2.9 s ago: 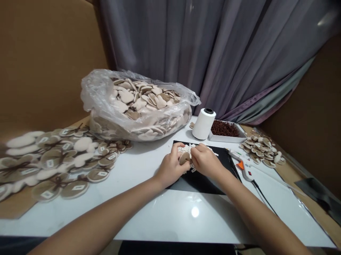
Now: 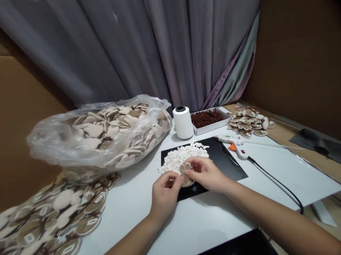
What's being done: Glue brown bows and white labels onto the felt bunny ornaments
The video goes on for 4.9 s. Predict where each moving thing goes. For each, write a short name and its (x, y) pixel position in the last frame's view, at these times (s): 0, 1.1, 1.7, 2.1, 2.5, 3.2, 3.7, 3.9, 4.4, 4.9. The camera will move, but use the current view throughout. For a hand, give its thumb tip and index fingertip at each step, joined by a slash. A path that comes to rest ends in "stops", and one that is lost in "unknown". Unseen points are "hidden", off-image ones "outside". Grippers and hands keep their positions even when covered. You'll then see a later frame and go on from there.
brown felt bunny ornament: (185, 174) (183, 175) (187, 179) (182, 171) (184, 170) (183, 167) stops
white hot glue gun: (237, 145) (237, 145) (237, 145) (237, 145) (238, 144) (233, 143) (222, 171) (221, 171) stops
left hand: (182, 177)/(180, 182) (183, 172)/(182, 176) (187, 178)/(185, 183) (178, 169)/(183, 167) (184, 171)/(185, 167) stops
right hand: (184, 172)/(182, 168) (186, 173)/(187, 165) (185, 171)/(190, 178) (183, 174)/(185, 172) (235, 147)/(250, 158) (221, 163)/(220, 154) (215, 185)/(212, 188) (213, 185)/(212, 187) (212, 183)/(215, 189) (212, 182)/(214, 187)

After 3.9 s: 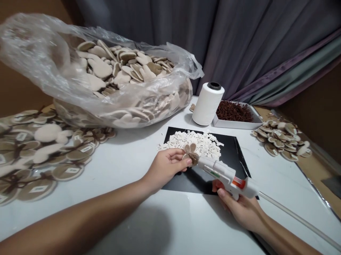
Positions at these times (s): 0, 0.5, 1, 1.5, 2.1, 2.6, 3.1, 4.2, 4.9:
brown felt bunny ornament: (191, 155) (190, 155) (189, 154) (188, 154) (187, 155) (188, 155) (183, 149) stops
left hand: (192, 161)/(192, 156) (192, 160)/(190, 155) (191, 159)/(189, 154) (190, 158)/(187, 154) (188, 158)/(186, 154) (188, 159)/(187, 152) (186, 151)/(185, 150) stops
right hand: (218, 190)/(213, 189) (217, 189)/(215, 194) (218, 187)/(214, 190) (216, 185)/(212, 190) (215, 185)/(209, 187) (217, 183)/(210, 182) (218, 191)/(213, 187) (216, 186)/(215, 191) (218, 191)/(213, 192)

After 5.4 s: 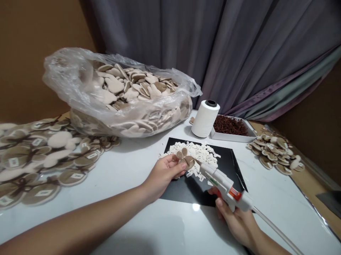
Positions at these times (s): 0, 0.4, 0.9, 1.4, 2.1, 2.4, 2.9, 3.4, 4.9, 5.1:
brown felt bunny ornament: (185, 159) (183, 155) (187, 158) (191, 160) (191, 161) (191, 162) (190, 161) (190, 162) (194, 166) (193, 165)
white hot glue gun: (224, 186) (228, 181) (249, 163) stops
small white label: hidden hidden (229, 198) (228, 197) (223, 183) (201, 179) (203, 179) (208, 163) (196, 172) (195, 171)
left hand: (187, 163)/(186, 158) (185, 159)/(184, 155) (187, 162)/(186, 155) (191, 165)/(190, 159) (193, 166)/(191, 162) (192, 165)/(191, 163) (191, 164)/(190, 161) (190, 164)/(188, 163) (192, 169)/(191, 165) (192, 169)/(190, 165)
right hand: (217, 197)/(210, 193) (222, 192)/(216, 185) (243, 160)/(255, 175) (235, 197)/(231, 186) (228, 186)/(229, 182) (212, 172)/(212, 170) (205, 184)/(200, 179) (214, 167)/(209, 164) (198, 173)/(201, 175) (201, 170)/(209, 172)

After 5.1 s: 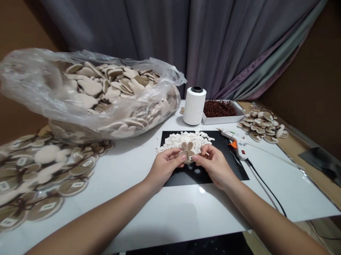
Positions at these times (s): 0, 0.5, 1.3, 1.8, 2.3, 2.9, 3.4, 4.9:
brown felt bunny ornament: (188, 152) (188, 154) (189, 155) (191, 158) (190, 158) (185, 158) (188, 159) (183, 159)
left hand: (187, 156)/(185, 153) (188, 159)/(187, 154) (191, 161)/(188, 158) (191, 164)/(177, 154) (190, 162)/(178, 152) (191, 161)/(177, 149) (190, 165)/(179, 146) (191, 162)/(180, 147)
right hand: (195, 155)/(203, 156) (191, 158)/(192, 160) (193, 161)/(195, 164) (191, 163)/(195, 169) (194, 160)/(198, 166) (196, 154)/(196, 166) (196, 161)/(199, 167) (198, 164)/(197, 164)

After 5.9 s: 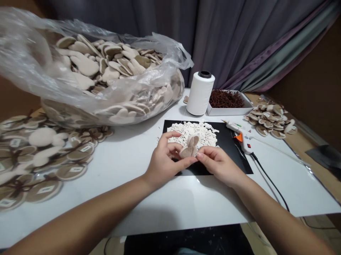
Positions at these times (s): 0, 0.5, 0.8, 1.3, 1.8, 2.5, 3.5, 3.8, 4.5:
brown felt bunny ornament: (190, 149) (185, 140) (183, 143) (183, 137) (182, 134) (183, 135) stops
small white label: (190, 147) (189, 145) (186, 150) (186, 144) stops
left hand: (193, 160)/(181, 137) (186, 145)/(184, 144) (186, 147)/(184, 144) (185, 141)/(182, 135) (187, 139)/(184, 133) (187, 139)/(184, 137) stops

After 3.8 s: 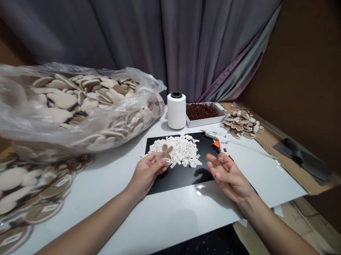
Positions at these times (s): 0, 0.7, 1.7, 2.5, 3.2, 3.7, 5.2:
brown felt bunny ornament: (165, 155) (164, 155) (163, 157) (162, 159) (169, 165) (169, 177) (173, 174)
small white label: (168, 160) (168, 160) (167, 162) (166, 164) (169, 173) (171, 180) hidden
brown ribbon bow: hidden hidden hidden (193, 114) (171, 150) (168, 168) (174, 179)
left hand: (167, 158)/(166, 156) (167, 158)/(167, 155) (166, 160)/(165, 159) (165, 161)/(164, 158) (171, 169)/(168, 162) (169, 172)/(168, 163) (179, 187)/(175, 190)
right hand: (217, 176)/(221, 161) (235, 182)/(223, 155) (280, 220)/(246, 211) (191, 114)/(194, 116) (176, 153)/(181, 155) (176, 169)/(179, 169) (173, 186)/(180, 190)

